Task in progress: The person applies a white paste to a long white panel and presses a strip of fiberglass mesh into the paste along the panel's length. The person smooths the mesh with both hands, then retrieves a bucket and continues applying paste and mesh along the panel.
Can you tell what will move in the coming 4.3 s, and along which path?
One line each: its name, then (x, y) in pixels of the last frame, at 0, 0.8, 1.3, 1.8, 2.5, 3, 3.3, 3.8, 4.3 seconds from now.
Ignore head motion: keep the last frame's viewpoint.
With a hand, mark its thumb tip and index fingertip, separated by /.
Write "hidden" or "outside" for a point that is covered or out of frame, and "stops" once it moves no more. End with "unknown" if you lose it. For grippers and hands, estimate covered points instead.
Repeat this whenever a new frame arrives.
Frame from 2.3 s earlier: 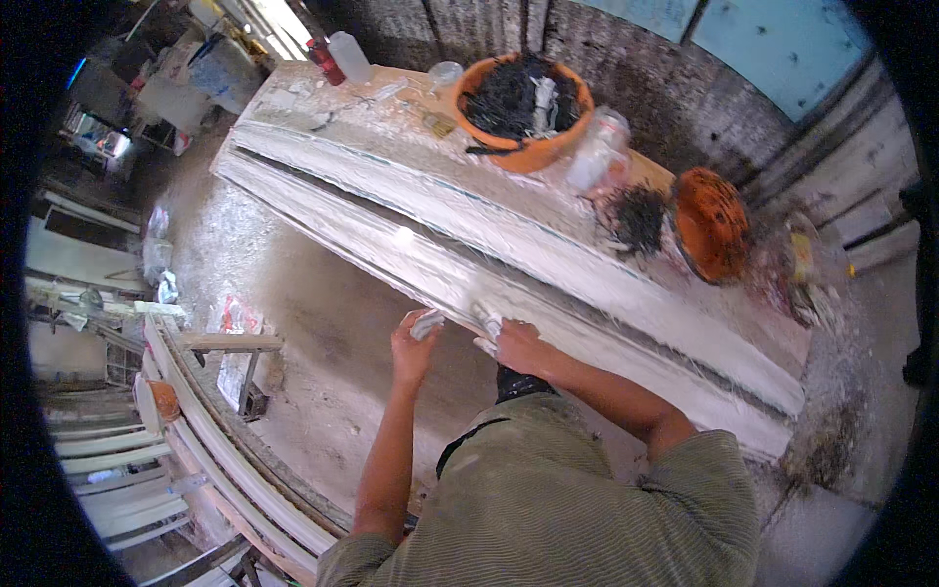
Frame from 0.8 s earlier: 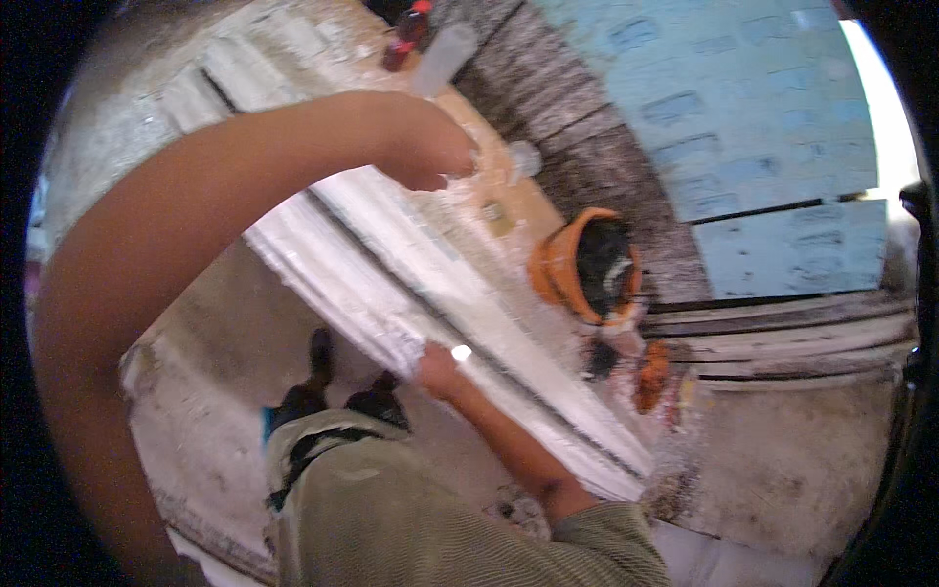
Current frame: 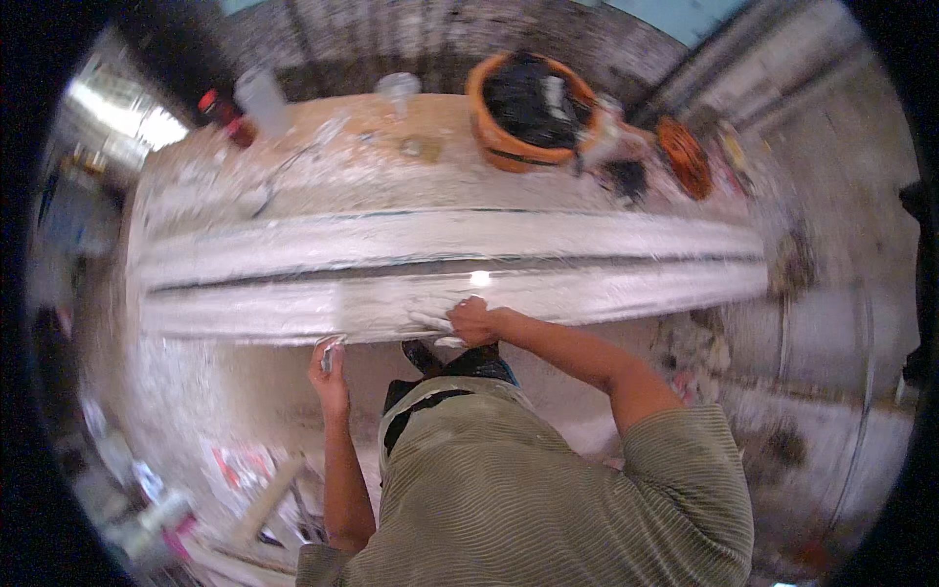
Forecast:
left hand: (340, 347)/(339, 340) (507, 320)/(524, 290) (613, 313)/(620, 287) (591, 328)/(603, 306) (485, 324)/(501, 294) (613, 305)/(627, 280) (651, 301)/(661, 278) (687, 295)/(693, 275) (726, 290)/(729, 273)
right hand: (461, 339)/(459, 327) (535, 314)/(540, 315) (623, 282)/(631, 288) (618, 277)/(622, 289) (513, 289)/(525, 296) (683, 271)/(682, 280) (714, 278)/(712, 278) (718, 269)/(716, 273) (722, 282)/(721, 283)

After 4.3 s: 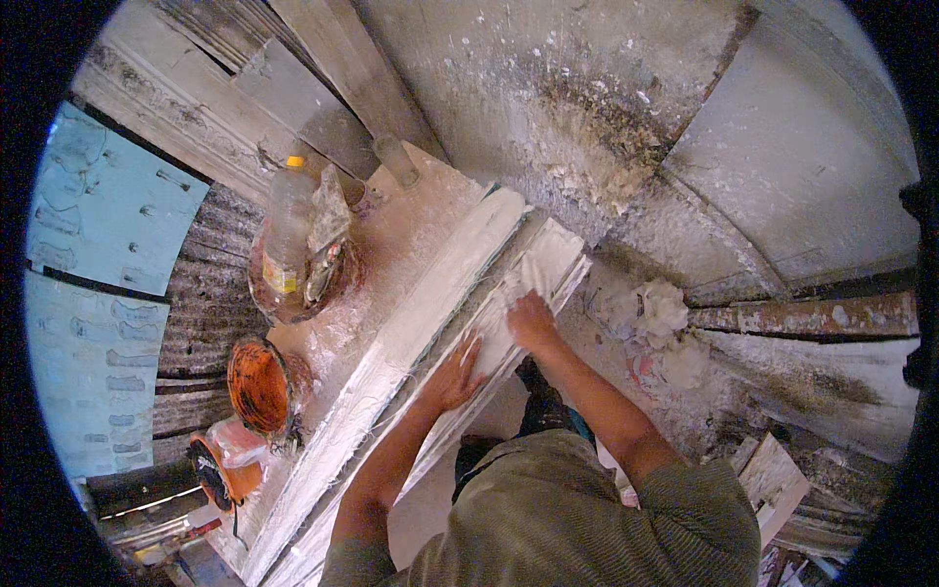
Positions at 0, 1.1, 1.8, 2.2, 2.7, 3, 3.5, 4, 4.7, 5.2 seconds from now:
left hand: (485, 376)/(478, 338) (431, 472)/(428, 444) (446, 424)/(441, 390) (480, 398)/(474, 364) (453, 440)/(445, 415) (400, 482)/(382, 463) (353, 581)/(344, 580) outside outside outside
right hand: (515, 316)/(522, 312) (469, 365)/(489, 359) (479, 322)/(499, 314) (591, 221)/(589, 211) (551, 259)/(546, 234) (471, 349)/(448, 329) (377, 502)/(374, 492) (336, 554)/(333, 546) (296, 582)/(294, 575) outside/(289, 586)

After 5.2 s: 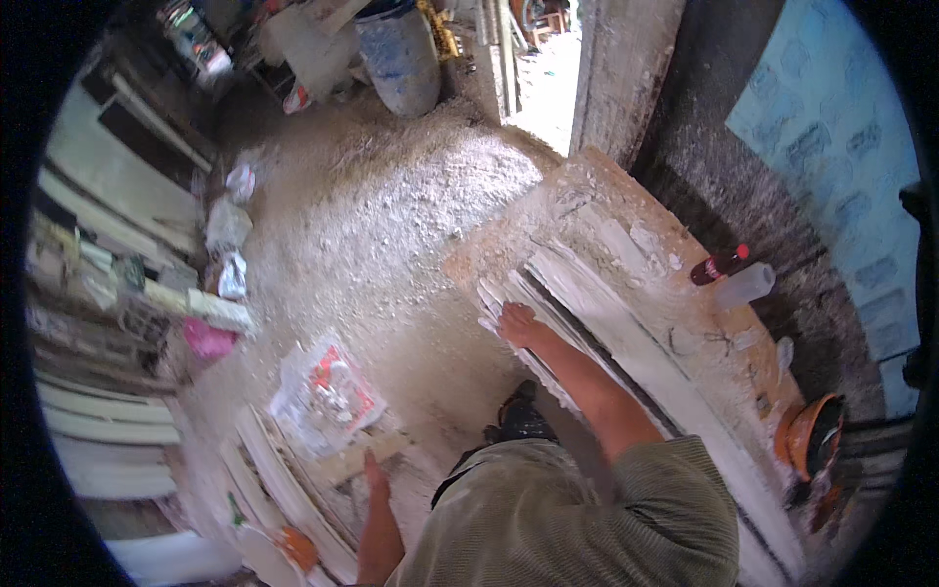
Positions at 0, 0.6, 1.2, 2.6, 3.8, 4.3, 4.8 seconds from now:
white fiberglass mesh strip: (712, 433) (712, 433) (686, 405) (695, 423) (692, 425) (700, 439) (695, 429)
left hand: (368, 448)/(368, 445) (511, 259)/(512, 243) (517, 230)/(519, 224) (526, 228)/(528, 230) (536, 253)/(536, 248) stops
right hand: (497, 333)/(508, 327) (617, 358)/(631, 349) (582, 294)/(585, 296) (566, 261)/(580, 272) (578, 288)/(580, 288) (656, 348)/(656, 349) (554, 327)/(566, 336)

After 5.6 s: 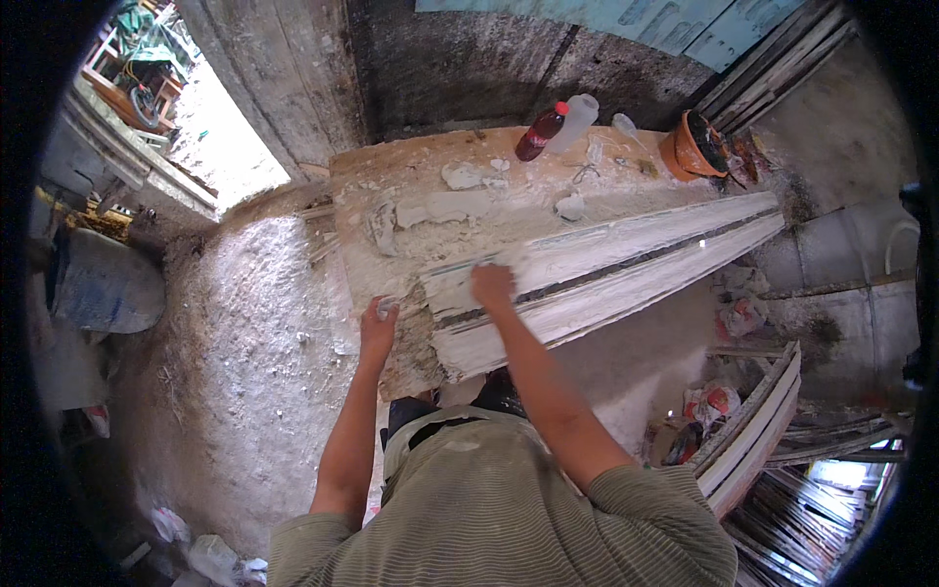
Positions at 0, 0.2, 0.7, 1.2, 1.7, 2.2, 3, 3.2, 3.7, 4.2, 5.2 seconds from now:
left hand: (394, 305)/(387, 296) (402, 291)/(390, 273) (513, 298)/(523, 264) (636, 263)/(638, 238) (535, 306)/(544, 279) unknown
right hand: (467, 275)/(481, 280) (550, 253)/(553, 261) (594, 242)/(597, 249) (634, 241)/(636, 244) (572, 267)/(582, 270) (476, 307)/(493, 298) (452, 317)/(461, 321) (546, 269)/(550, 271) (548, 280)/(552, 286) (626, 252)/(625, 259) (665, 238)/(666, 245)

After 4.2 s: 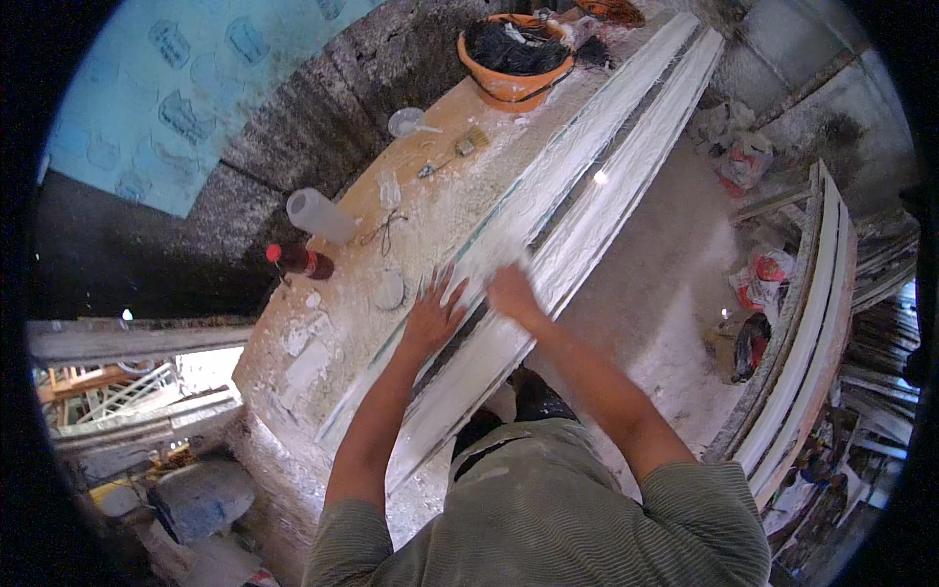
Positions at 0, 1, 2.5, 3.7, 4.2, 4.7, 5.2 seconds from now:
left hand: (465, 309)/(467, 283) (538, 239)/(542, 217) (539, 245)/(523, 220) (547, 221)/(535, 186) (629, 123)/(617, 98) (596, 186)/(586, 160) (551, 227)/(537, 195)
right hand: (483, 286)/(496, 285) (554, 198)/(565, 199) (559, 232)/(562, 223) (555, 175)/(566, 177) (636, 97)/(634, 95) (594, 157)/(600, 151) (581, 169)/(588, 161)

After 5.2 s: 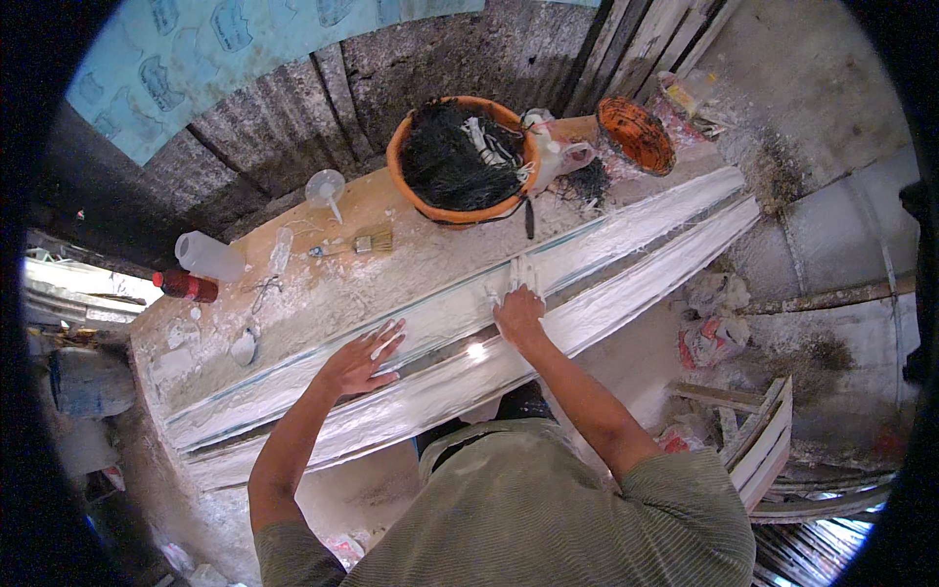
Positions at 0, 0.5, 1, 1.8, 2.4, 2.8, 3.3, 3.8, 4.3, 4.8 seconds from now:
left hand: (398, 375)/(403, 335) (542, 301)/(547, 259) (504, 339)/(512, 306) (406, 374)/(419, 353) (584, 278)/(587, 267) (606, 251)/(605, 238) (570, 290)/(567, 276) (648, 246)/(646, 234) (705, 204)/(699, 196) (723, 201)/(719, 196)
right hand: (485, 316)/(503, 307) (576, 279)/(584, 273) (537, 305)/(546, 297) (436, 316)/(454, 313) (639, 219)/(641, 220) (638, 251)/(642, 243) (641, 222)/(642, 232) (650, 233)/(654, 241) (719, 191)/(719, 196) (719, 193)/(720, 199)

